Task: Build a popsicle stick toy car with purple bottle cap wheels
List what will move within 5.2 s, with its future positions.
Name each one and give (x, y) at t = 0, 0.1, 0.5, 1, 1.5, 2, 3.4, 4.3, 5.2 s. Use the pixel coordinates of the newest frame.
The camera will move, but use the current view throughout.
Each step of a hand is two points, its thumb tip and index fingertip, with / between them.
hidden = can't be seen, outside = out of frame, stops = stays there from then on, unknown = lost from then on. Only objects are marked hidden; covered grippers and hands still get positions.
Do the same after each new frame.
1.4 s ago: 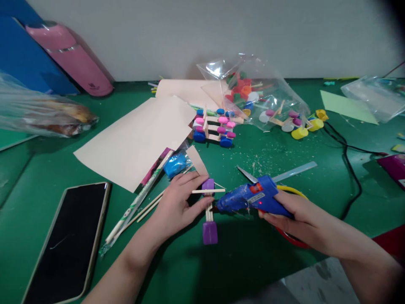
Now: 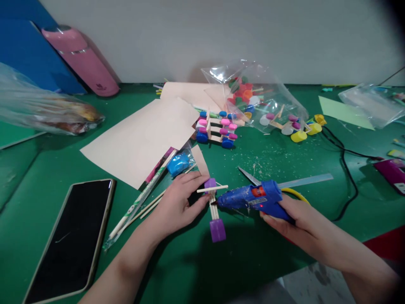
blue hot glue gun: (259, 198) (261, 201) (258, 198) (263, 206) (264, 193) (265, 200) (265, 197) (262, 199) (275, 200)
right hand: (266, 215)/(273, 226) (269, 219)/(273, 227) (264, 216)/(268, 223) (273, 226)/(268, 224) (270, 212)/(278, 221) (274, 219)/(280, 228) (270, 218)/(270, 224) (266, 220)/(264, 222) (277, 222)/(277, 229)

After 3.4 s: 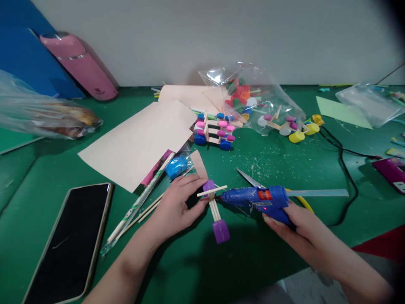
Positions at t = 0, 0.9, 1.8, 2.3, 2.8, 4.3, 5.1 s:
blue hot glue gun: (263, 199) (260, 201) (273, 202) (273, 204) (276, 207) (269, 208) (270, 211)
right hand: (268, 220)/(268, 226) (265, 223)/(262, 224) (275, 225)/(275, 231) (272, 225)/(267, 229) (273, 225)/(268, 229) (270, 226)/(268, 231) (269, 227)/(259, 210)

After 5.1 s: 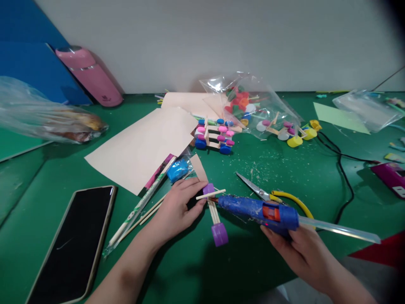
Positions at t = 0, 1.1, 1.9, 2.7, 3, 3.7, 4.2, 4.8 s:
blue hot glue gun: (268, 214) (259, 214) (266, 214) (278, 213) (275, 214) (264, 213) (269, 221) (297, 168)
beige paper strip: (199, 168) (199, 168) (199, 168) (199, 168) (199, 168) (199, 168) (199, 168) (162, 161)
left hand: (205, 199)/(213, 187) (204, 198)/(212, 186) (204, 199)/(214, 186) (205, 199)/(214, 186) (205, 199)/(212, 187) (204, 198)/(212, 186) (205, 198)/(212, 185) (178, 187)/(184, 180)
right hand: (267, 230)/(258, 213) (262, 230)/(252, 213) (270, 228)/(260, 210) (273, 228)/(263, 220) (274, 227)/(265, 221) (268, 229)/(267, 237) (277, 240)/(271, 237) (298, 186)/(291, 183)

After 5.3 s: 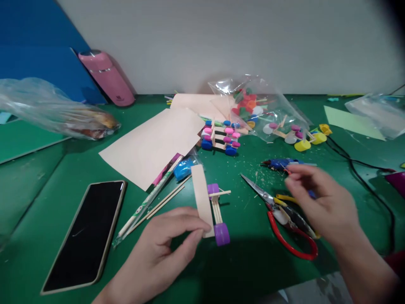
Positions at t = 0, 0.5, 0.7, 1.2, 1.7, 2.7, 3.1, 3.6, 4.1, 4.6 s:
beige paper strip: (202, 200) (224, 213) (223, 201) (222, 201) (220, 201) (221, 202) (219, 206) (217, 210) stops
left hand: (200, 232)/(216, 237) (209, 230)/(215, 244) (209, 218)/(211, 214) (221, 212)/(219, 226) (220, 210)/(217, 223) (214, 209)/(217, 218) (212, 209)/(216, 217) (208, 210)/(209, 216) (222, 245)/(222, 230) (221, 246)/(222, 225)
right hand: (289, 182)/(288, 171) (223, 201)/(226, 207) (224, 198)/(226, 203) (224, 194)/(230, 202) (226, 194)/(220, 179) (225, 210)/(226, 220) (225, 208)/(230, 219) (224, 207)/(231, 219) (225, 207)/(229, 219) (225, 207)/(227, 218)

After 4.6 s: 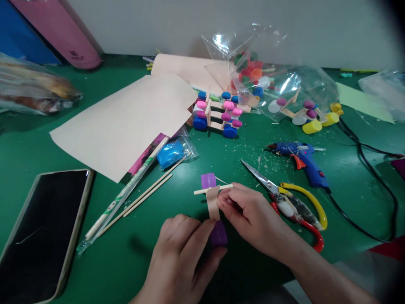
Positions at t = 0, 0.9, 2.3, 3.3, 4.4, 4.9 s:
left hand: (216, 247)/(219, 224) (219, 245)/(223, 222) (218, 244)/(224, 217) (221, 248)/(222, 221) (218, 246)/(220, 218) (219, 246)/(221, 218)
right hand: (222, 201)/(225, 215) (223, 200)/(229, 216) (221, 201)/(225, 214) (211, 199)/(219, 201) (218, 196)/(217, 202) (214, 195)/(221, 197)

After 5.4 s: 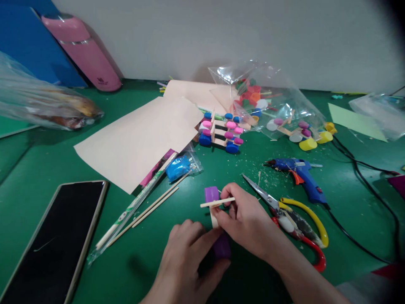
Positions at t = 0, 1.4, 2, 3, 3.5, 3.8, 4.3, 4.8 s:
left hand: (222, 258)/(224, 232) (220, 255)/(223, 233) (220, 254)/(224, 233) (216, 253)/(223, 228) (218, 256)/(223, 216) (223, 256)/(222, 211) (225, 262)/(223, 211) (210, 211)/(203, 212)
right hand: (218, 207)/(222, 206) (228, 226)/(209, 214) (223, 224)/(207, 213) (240, 236)/(220, 236) (240, 240)/(220, 237) (238, 238)/(218, 235) (238, 218)/(230, 202) (231, 206)/(223, 193)

